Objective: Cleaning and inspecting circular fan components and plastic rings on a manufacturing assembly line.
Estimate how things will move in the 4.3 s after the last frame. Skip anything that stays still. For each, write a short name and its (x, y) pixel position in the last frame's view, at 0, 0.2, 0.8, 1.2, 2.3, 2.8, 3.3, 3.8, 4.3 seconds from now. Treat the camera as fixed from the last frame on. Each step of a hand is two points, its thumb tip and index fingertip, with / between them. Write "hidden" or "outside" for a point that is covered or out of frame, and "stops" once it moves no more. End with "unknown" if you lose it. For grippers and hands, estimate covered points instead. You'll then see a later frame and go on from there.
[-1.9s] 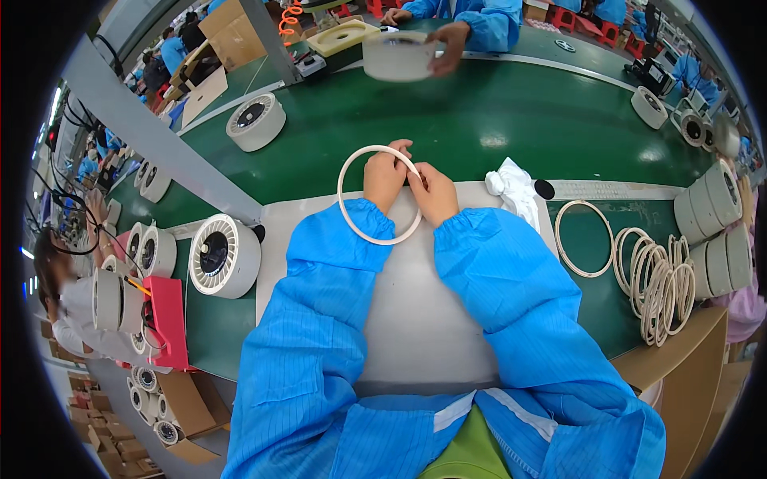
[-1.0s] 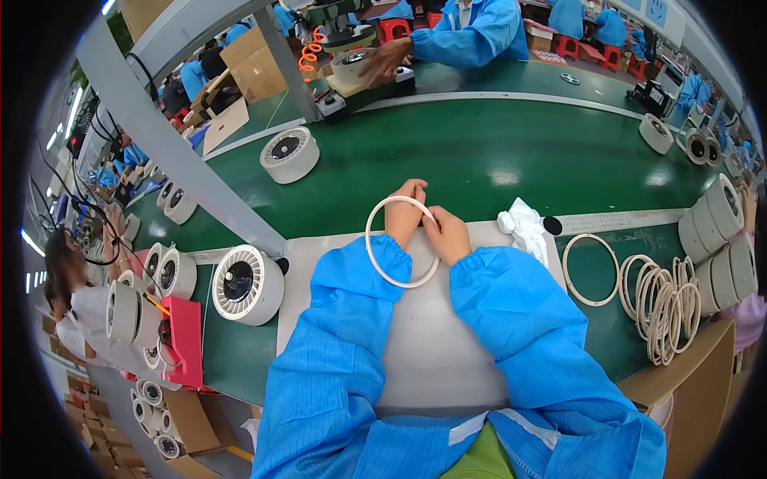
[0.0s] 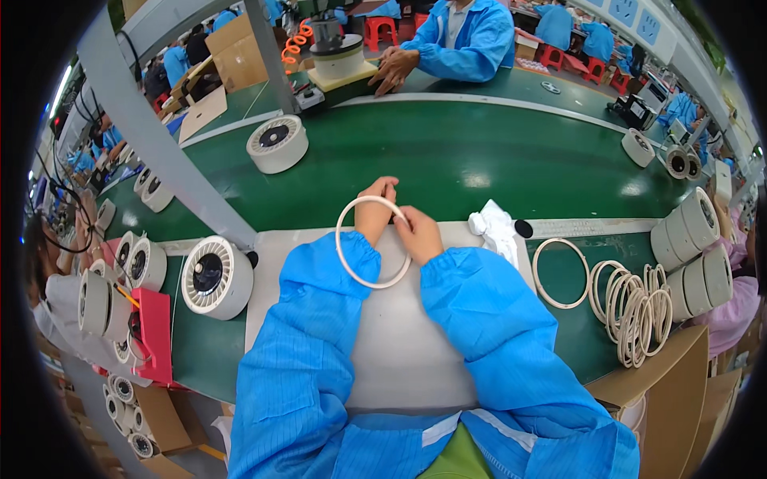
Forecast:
cream plastic ring: (374, 242) (386, 224) (410, 227) (498, 180) (399, 266) (416, 263) (416, 263) (420, 265) (417, 183)
round cream fan with black center: (277, 144) (277, 144) (326, 158) (389, 262) (398, 264) (413, 262) (415, 263) (420, 265) (414, 188)
left hand: (388, 186)/(390, 179) (355, 164)/(344, 137) (342, 194)/(339, 153) (377, 313)/(382, 273) (364, 239)/(358, 226) (370, 234)/(374, 221) (381, 239)/(382, 221) (387, 241)/(370, 204) (414, 242)/(431, 214)
right hand: (397, 217)/(395, 211) (412, 207)/(409, 201) (442, 209)/(443, 203) (524, 185)/(528, 179) (442, 237)/(433, 219) (429, 218)/(415, 203) (433, 235)/(412, 212) (450, 208)/(445, 176) (572, 244)/(575, 232)

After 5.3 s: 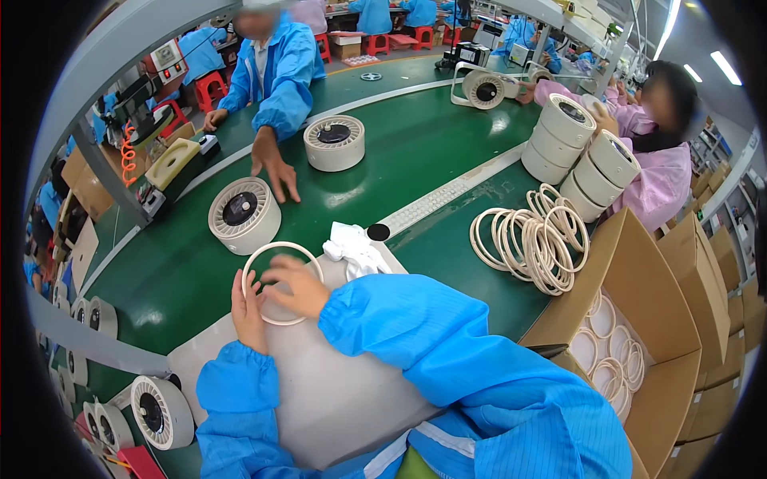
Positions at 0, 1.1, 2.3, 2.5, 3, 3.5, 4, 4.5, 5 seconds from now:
cream plastic ring: (283, 283) (262, 291) (267, 295) (270, 293) (271, 286) (271, 287) (271, 279) (268, 286) (285, 244)
round cream fan with black center: hidden (110, 326) (110, 326) (110, 326) (110, 326) (110, 326) (110, 326) (128, 299) (233, 371)
left hand: (241, 287)/(242, 271) (218, 289)/(223, 274) (239, 287)/(237, 280) (241, 286)/(238, 277) (240, 286)/(233, 270) unknown
right hand: (281, 295)/(273, 283) (294, 263)/(290, 252) (298, 260)/(290, 254) (300, 260)/(292, 254) (304, 257)/(296, 248) (304, 257)/(295, 248) (299, 264)/(295, 239) (296, 273)/(292, 248) (324, 216)/(316, 201)

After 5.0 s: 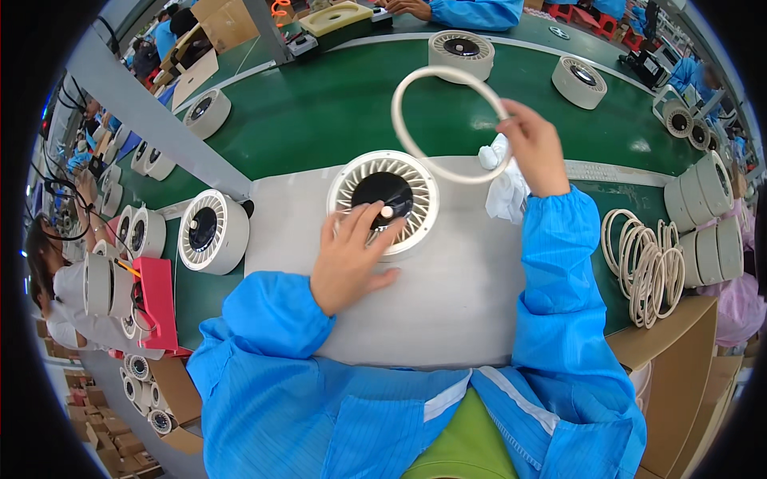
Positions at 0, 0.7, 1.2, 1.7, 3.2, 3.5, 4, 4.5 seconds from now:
cream plastic ring: (453, 126) (397, 206) (400, 211) (401, 213) (393, 86) stops
round cream fan with black center: (383, 201) (380, 206) (390, 211) (395, 214) (396, 98) stops
left hand: (370, 250)/(380, 207) (356, 183)/(357, 164) (363, 177)/(366, 165) (380, 181)/(374, 163) (369, 121)/(359, 84) (384, 181)/(380, 153) (377, 175)/(378, 153) (369, 177)/(375, 162)
right hand: (506, 121)/(503, 104) (451, 186)/(442, 170) (435, 169)/(426, 159) (413, 182)/(416, 153) unknown

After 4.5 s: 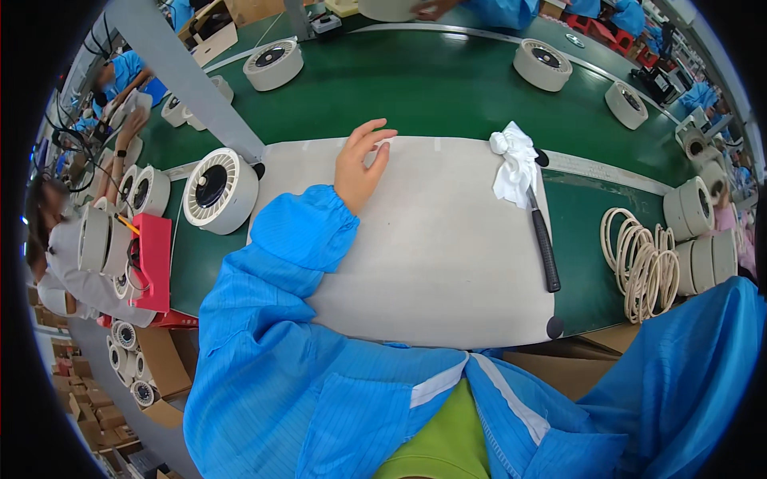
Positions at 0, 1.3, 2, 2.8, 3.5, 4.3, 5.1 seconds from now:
cream plastic ring: hidden (618, 234) (428, 174) (492, 176) (415, 182) (416, 185) (443, 176)
round cream fan with black center: (273, 65) (273, 65) (273, 65) (376, 99) (415, 185) (416, 186) (441, 176)
left hand: (384, 147)/(392, 134) (392, 163)/(402, 155) (352, 110)/(346, 89) (374, 151)/(379, 103) (366, 156)/(384, 152) (406, 163)/(414, 137) (418, 221)/(428, 158)
right hand: (715, 239)/(740, 212) (602, 207)/(607, 212) (485, 190)/(481, 187) (532, 156)/(532, 152) (462, 168)/(454, 148) (425, 163)/(428, 139) (565, 170)/(575, 161)

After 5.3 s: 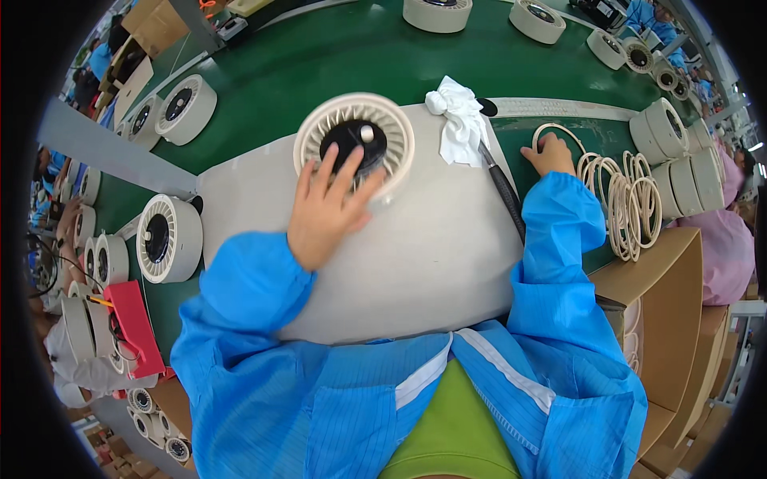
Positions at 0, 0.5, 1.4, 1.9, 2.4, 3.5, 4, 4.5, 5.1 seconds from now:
cream plastic ring: (354, 148) (333, 38) (438, 8) stops
round cream fan with black center: (354, 150) (335, 50) (436, 18) stops
cream plastic ring: (560, 156) (576, 104) (503, 80) (361, 194) (358, 196) (372, 194) (373, 151) (377, 151) (380, 150)
round cream fan with black center: (186, 109) (186, 109) (340, 178) (357, 196) (354, 197) (372, 194) (373, 154) (377, 151) (381, 152)
hammer with white cloth-wrapped head: (472, 143) (472, 143) (472, 143) (472, 143) (472, 143) (472, 143) (472, 143) (443, 90) (429, 85)
left hand: (363, 208)/(377, 166) (334, 74)/(320, 35) (342, 233)/(332, 176) (290, 166)/(327, 154) (327, 162)/(330, 141) (349, 256)/(323, 197) (334, 190)/(336, 143) (392, 217)/(397, 178) (384, 218)/(401, 181)
right hand: (531, 145)/(544, 144) (590, 107)/(588, 109) (539, 98)/(527, 87) (419, 149)/(415, 130) (386, 156)/(378, 127) (578, 108)/(580, 96) (524, 149)/(537, 144) (430, 75)/(442, 60) (424, 75)/(445, 71)

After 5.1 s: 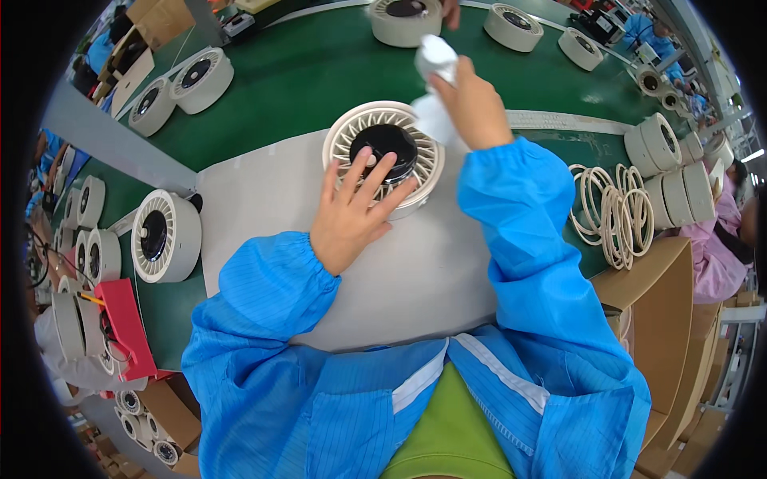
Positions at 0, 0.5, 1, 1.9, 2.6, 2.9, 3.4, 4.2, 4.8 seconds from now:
cream plastic ring: (383, 156) (336, 52) (359, 51) stops
round cream fan with black center: (383, 157) (338, 60) (358, 62) stops
cream plastic ring: hidden (578, 195) (611, 191) (398, 167) (373, 188) (374, 191) (377, 201) (377, 165) (366, 175)
round cream fan with black center: (201, 80) (201, 80) (226, 62) (367, 189) (369, 190) (372, 190) (375, 199) (377, 169) (366, 176)
hammer with white cloth-wrapped head: (441, 93) (509, 151) (509, 151) (509, 151) (509, 151) (509, 151) (509, 151) (501, 148) (354, 111)
left hand: (388, 223)/(407, 187) (344, 94)/(347, 61) (249, 76)/(229, 51) (327, 220)/(321, 176) (307, 164)/(323, 146) (335, 169)/(331, 142) (350, 170)/(346, 138) (350, 228)/(353, 183) (379, 249)/(388, 208)
right hand: (433, 84)/(452, 80) (554, 160)/(571, 165) (598, 165)/(600, 174) (458, 143)/(449, 128) (392, 140)/(383, 125) (379, 155)/(373, 126) (371, 163)/(362, 123) (503, 148)/(518, 132) (346, 109)/(368, 103)

